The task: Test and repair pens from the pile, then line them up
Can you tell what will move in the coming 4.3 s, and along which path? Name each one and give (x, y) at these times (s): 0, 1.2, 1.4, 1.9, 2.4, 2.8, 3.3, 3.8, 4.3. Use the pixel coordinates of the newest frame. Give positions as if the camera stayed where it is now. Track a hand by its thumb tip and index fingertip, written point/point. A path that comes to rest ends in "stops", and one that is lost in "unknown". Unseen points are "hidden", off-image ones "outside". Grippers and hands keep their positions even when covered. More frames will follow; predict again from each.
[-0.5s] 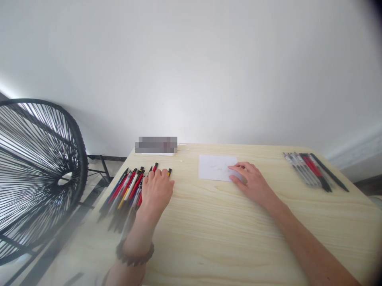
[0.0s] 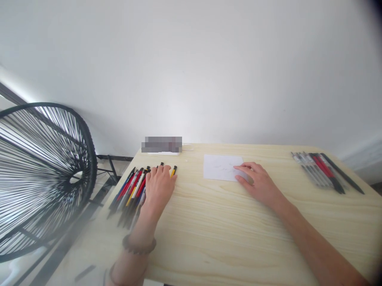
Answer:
blue pen with black grip: (122, 188) (123, 188) (118, 185) (123, 178) (192, 171) (226, 170) (244, 180) (251, 193) (241, 185)
left hand: (172, 174)/(169, 169) (129, 183)/(125, 184) (124, 181)/(123, 180) (126, 179)/(125, 178) (190, 176)/(189, 173) (220, 175)/(222, 172) (230, 179)/(231, 181) (228, 179)/(232, 174) (226, 182)/(228, 183)
right hand: (239, 177)/(234, 168) (238, 178)/(234, 169) (238, 178)/(234, 169) (238, 178)/(234, 169) (240, 176)/(235, 168) (241, 172)/(238, 162) (253, 163)/(245, 169) (236, 180)/(234, 190) (237, 185)/(238, 197)

